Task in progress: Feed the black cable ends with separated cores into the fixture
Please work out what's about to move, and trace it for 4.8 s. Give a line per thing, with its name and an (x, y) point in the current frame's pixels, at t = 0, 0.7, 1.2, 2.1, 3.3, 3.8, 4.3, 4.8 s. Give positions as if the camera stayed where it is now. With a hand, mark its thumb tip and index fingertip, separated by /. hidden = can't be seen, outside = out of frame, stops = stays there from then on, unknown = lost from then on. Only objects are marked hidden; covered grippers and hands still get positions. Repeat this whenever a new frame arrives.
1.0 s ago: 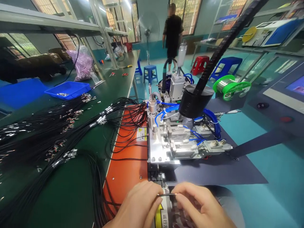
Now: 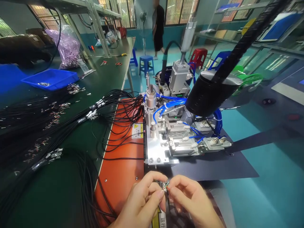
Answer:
black cable with colored cores: (163, 187) (162, 191) (167, 192) (166, 193) (164, 190) (164, 191) (165, 195) (158, 176)
left hand: (166, 190)/(168, 185) (163, 183)/(160, 193) (169, 190)/(166, 193) (170, 195)/(163, 199) (169, 189)/(162, 198) (167, 188)/(163, 194) (168, 189)/(162, 198) (149, 179)/(157, 182)
right hand: (166, 186)/(169, 196) (162, 194)/(165, 207) (172, 186)/(173, 191) (171, 185)/(171, 193) (165, 190)/(167, 198) (167, 189)/(168, 199) (171, 193)/(173, 207) (166, 172)/(171, 181)

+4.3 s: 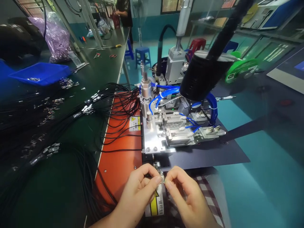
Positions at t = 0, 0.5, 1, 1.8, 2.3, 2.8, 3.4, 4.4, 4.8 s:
black cable with colored cores: (161, 181) (154, 165) (158, 164) stops
left hand: (164, 175)/(159, 183) (146, 168)/(154, 170) (145, 172)/(158, 164) (146, 170)/(157, 163) (147, 171)/(157, 163) (148, 172)/(157, 163) (148, 173)/(157, 164) stops
right hand: (166, 179)/(169, 190) (162, 160)/(167, 168) (161, 160)/(164, 167) (161, 160)/(163, 166) (163, 161)/(164, 167) (164, 163)/(164, 169) (163, 161)/(164, 169) (164, 161)/(164, 169) (165, 164)/(164, 168)

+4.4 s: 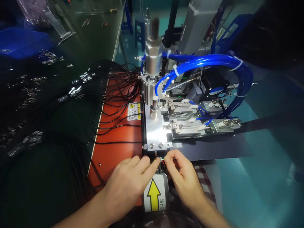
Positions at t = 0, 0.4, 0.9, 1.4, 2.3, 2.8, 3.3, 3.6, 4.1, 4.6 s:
right hand: (167, 157)/(167, 165) (168, 160)/(167, 165) (168, 159)/(167, 165) (168, 154)/(168, 160) (168, 154)/(167, 160) (159, 156)/(161, 161) (164, 154)/(165, 162) (165, 154)/(164, 159) (164, 160)/(166, 168) (165, 161)/(165, 167)

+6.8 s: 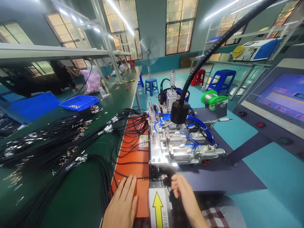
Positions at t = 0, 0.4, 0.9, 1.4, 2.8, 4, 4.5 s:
black cable with colored cores: (139, 179) (136, 157) stops
black cable with colored cores: hidden hidden (138, 201) (155, 189) (168, 186) (172, 190) (168, 183)
left hand: (135, 199)/(137, 179) (132, 169)/(140, 162) (131, 191)/(131, 196) (142, 193)/(144, 194) (171, 188)/(170, 193) (168, 188)/(171, 201) (167, 178)/(169, 193)
right hand: (178, 175)/(171, 182) (191, 191)/(188, 199) unknown

